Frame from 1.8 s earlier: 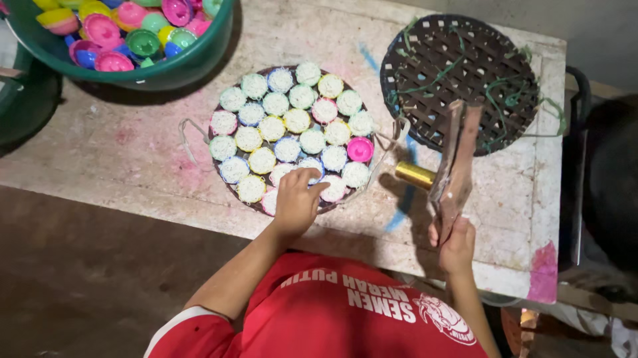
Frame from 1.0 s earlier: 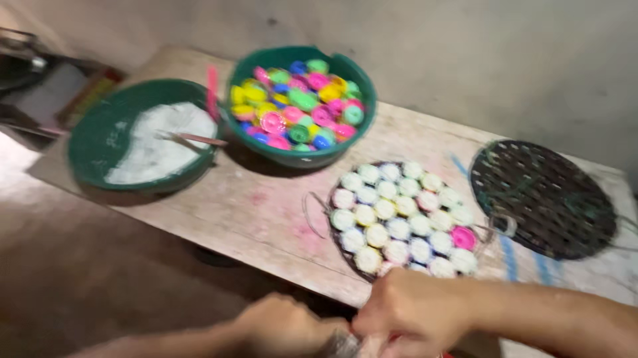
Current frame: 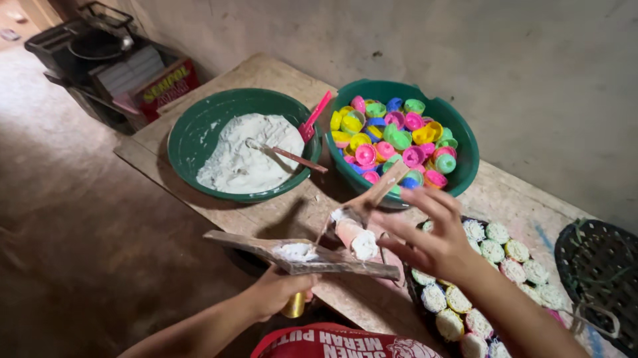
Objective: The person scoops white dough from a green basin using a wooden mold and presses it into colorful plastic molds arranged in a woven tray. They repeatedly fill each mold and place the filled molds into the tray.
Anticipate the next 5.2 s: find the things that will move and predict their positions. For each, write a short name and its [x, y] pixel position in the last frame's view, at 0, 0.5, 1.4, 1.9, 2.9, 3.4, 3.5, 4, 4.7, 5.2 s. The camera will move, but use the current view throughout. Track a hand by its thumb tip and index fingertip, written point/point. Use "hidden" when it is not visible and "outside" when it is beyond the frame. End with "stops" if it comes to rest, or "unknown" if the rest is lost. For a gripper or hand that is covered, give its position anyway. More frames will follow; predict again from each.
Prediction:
wooden dough press with brass nozzle: [319, 249] [278, 212] [159, 130] [154, 125] [196, 134] [192, 112] [196, 115] [214, 137] [214, 143] [196, 121]
wooden-handled dough knife: [292, 157] [292, 157] [276, 155] [287, 158] [316, 166] [266, 181] [280, 168] [280, 173] [324, 167] [256, 139]
left hand: [315, 280]/[320, 279] [270, 238]/[273, 236] [174, 145]/[170, 134] [171, 137]/[164, 126] [202, 148]/[203, 126] [196, 132]/[193, 106] [203, 135]/[195, 102] [214, 135]/[215, 109] [219, 152]/[220, 126] [203, 123]/[197, 105]
right hand: [381, 241]/[379, 221] [334, 200]/[308, 203] [255, 144]/[252, 139] [224, 169]/[225, 168] [221, 143]/[217, 139] [229, 166]/[228, 149] [237, 157]/[237, 142] [241, 142]/[242, 142] [226, 143]/[226, 140] [224, 131]/[222, 114]

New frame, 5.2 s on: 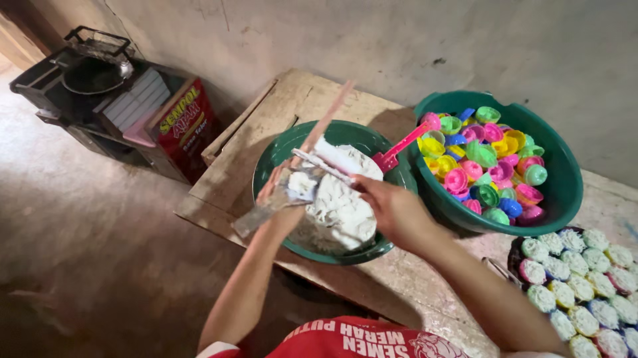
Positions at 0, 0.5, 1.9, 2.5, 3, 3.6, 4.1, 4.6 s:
wooden dough press with brass nozzle: [299, 179] [301, 170] outside outside outside outside outside outside
wooden-handled dough knife: [337, 173] [344, 189] [295, 181] stops
left hand: [307, 180]/[297, 160] [310, 181]/[297, 149] outside outside outside outside outside outside
right hand: [364, 200]/[356, 180] [350, 202]/[346, 183] outside outside outside outside outside outside

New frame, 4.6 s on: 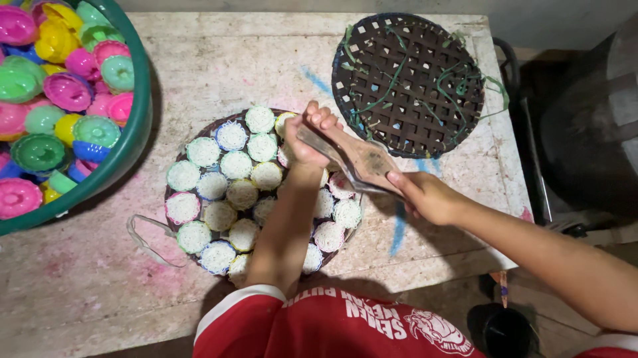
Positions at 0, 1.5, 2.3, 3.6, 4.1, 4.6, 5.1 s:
wooden dough press with brass nozzle: [367, 165] [415, 153] [498, 200] [444, 214] [392, 235] [375, 247] [375, 247]
dark green plastic mold: [39, 153] [39, 153] [39, 153] [39, 153] [39, 153] [39, 153] [71, 126]
left hand: [300, 115]/[309, 114] [329, 193]/[335, 172] [357, 195]/[358, 188] [194, 215]/[189, 193] outside [41, 162]/[35, 108] [66, 132]/[67, 126]
right hand: [393, 174]/[403, 204] [430, 176]/[413, 192] [495, 230]/[453, 210] [419, 221]/[439, 221] [393, 239]/[424, 251] [358, 250]/[368, 248] [374, 249]/[377, 248]

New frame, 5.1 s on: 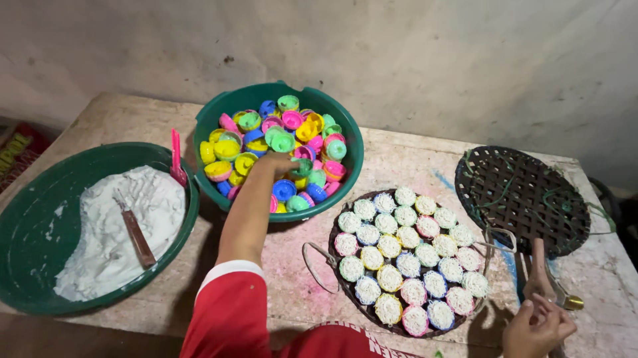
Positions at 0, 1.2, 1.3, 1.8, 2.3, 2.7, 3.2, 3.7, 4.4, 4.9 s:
dark green plastic mold: [301, 167] [340, 286] [350, 288] [346, 244] [347, 250] stops
pink plastic mold: hidden [322, 270] [318, 285] [327, 288] [353, 313] [358, 274] hidden hidden [353, 277] [353, 277]
yellow plastic mold: hidden [311, 303] [303, 312] [316, 319] [336, 349] [320, 320] [380, 286] [372, 304] stops
pink plastic mold: hidden hidden hidden hidden [337, 320] [319, 292] [359, 268] [363, 272] [413, 308] [396, 321]
left hand: [303, 169]/[295, 167] [334, 287]/[342, 263] [318, 293]/[327, 272] [318, 293]/[328, 268] [350, 330]/[356, 289] [322, 293]/[327, 279] [363, 264]/[359, 247] [360, 270]/[362, 250] [383, 309]/[400, 280] [356, 262]/[360, 234]
right hand: [529, 303]/[533, 303] [352, 301]/[343, 285] [355, 300]/[354, 283] [359, 259]/[352, 251] [363, 300]/[360, 296] [369, 267]/[368, 261] [389, 286]/[384, 273] [397, 283]/[397, 273] [421, 308]/[423, 299] [427, 301]/[430, 286]

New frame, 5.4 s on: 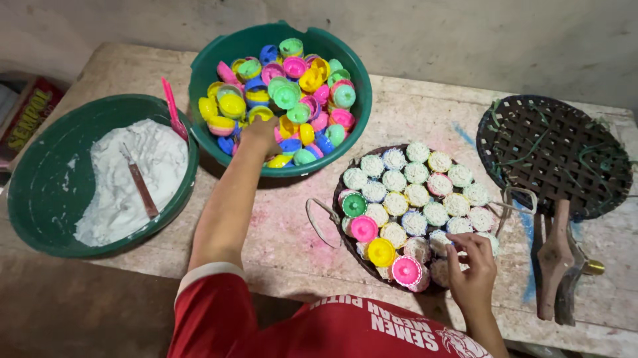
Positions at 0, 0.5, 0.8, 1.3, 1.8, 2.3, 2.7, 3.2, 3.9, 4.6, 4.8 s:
blue plastic mold: hidden [251, 125] [357, 223] [372, 166] [362, 166] [370, 159] stops
blue plastic mold: hidden [238, 100] [276, 153] [335, 237] [356, 215] [373, 198] [375, 194] [388, 191] stops
pink plastic mold: hidden [229, 90] [341, 199] [323, 228] [329, 230] [385, 197] [387, 190] [396, 216] stops
pink plastic mold: hidden [225, 133] [329, 242] [318, 267] [321, 265] [332, 253] [330, 249] [334, 249] [420, 231] [429, 239] [427, 239]
pink plastic mold: hidden [225, 129] [329, 238] [317, 264] [322, 262] [332, 251] [328, 247] [332, 248] [419, 229] [445, 281] [448, 279]
pink plastic mold: hidden [226, 125] [328, 235] [317, 261] [321, 259] [331, 248] [328, 244] [332, 245] [422, 224] [455, 276] [460, 248]
left hand: [275, 154]/[276, 128] [228, 103]/[225, 82] [340, 220]/[338, 194] [326, 248]/[316, 213] [337, 249]/[321, 210] [354, 247]/[344, 208] [347, 242]/[338, 208] [350, 239]/[342, 208] [420, 205]/[424, 198] [427, 257]/[428, 225] [423, 255]/[425, 227]
right hand: [452, 249]/[452, 238] [422, 224]/[418, 215] [359, 236]/[354, 218] [387, 185]/[377, 174] [373, 184]/[366, 171] [390, 198]/[385, 193] [394, 190]/[394, 183] [405, 213]/[405, 207] [431, 233]/[430, 218] [463, 271]/[465, 265] [472, 246]/[471, 240]

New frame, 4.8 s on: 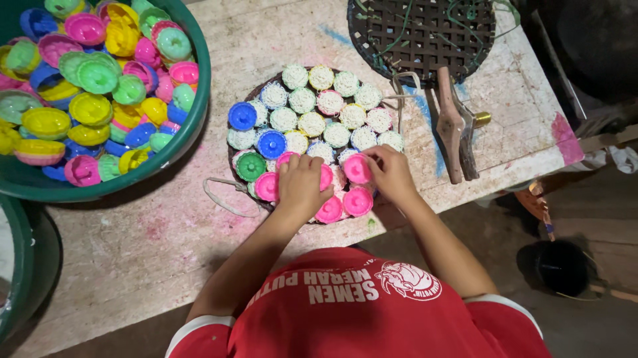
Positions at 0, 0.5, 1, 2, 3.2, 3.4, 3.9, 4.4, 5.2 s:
blue plastic mold: hidden hidden hidden hidden [322, 190] [386, 172] [380, 175] [380, 181] hidden
light green plastic mold: hidden hidden [189, 111] [189, 111] [280, 167] [289, 171] [328, 189] [384, 163] [395, 152]
blue plastic mold: hidden hidden [183, 127] [183, 127] [294, 183] [301, 186] [331, 203] [338, 202] [355, 186]
left hand: [331, 190]/[321, 164] [332, 181]/[323, 157] [347, 200]/[350, 170] [190, 146]/[194, 103] [313, 193]/[287, 142] [315, 197]/[290, 150] [344, 213]/[331, 168] [345, 214]/[348, 168] [359, 213]/[345, 153]
right hand: [367, 160]/[365, 156] [361, 164]/[362, 158] [366, 206]/[364, 196] [373, 182]/[367, 173] [327, 196]/[321, 183] [385, 181]/[394, 175] [391, 196]/[383, 183] [390, 173]/[386, 164] [359, 175]/[354, 170]

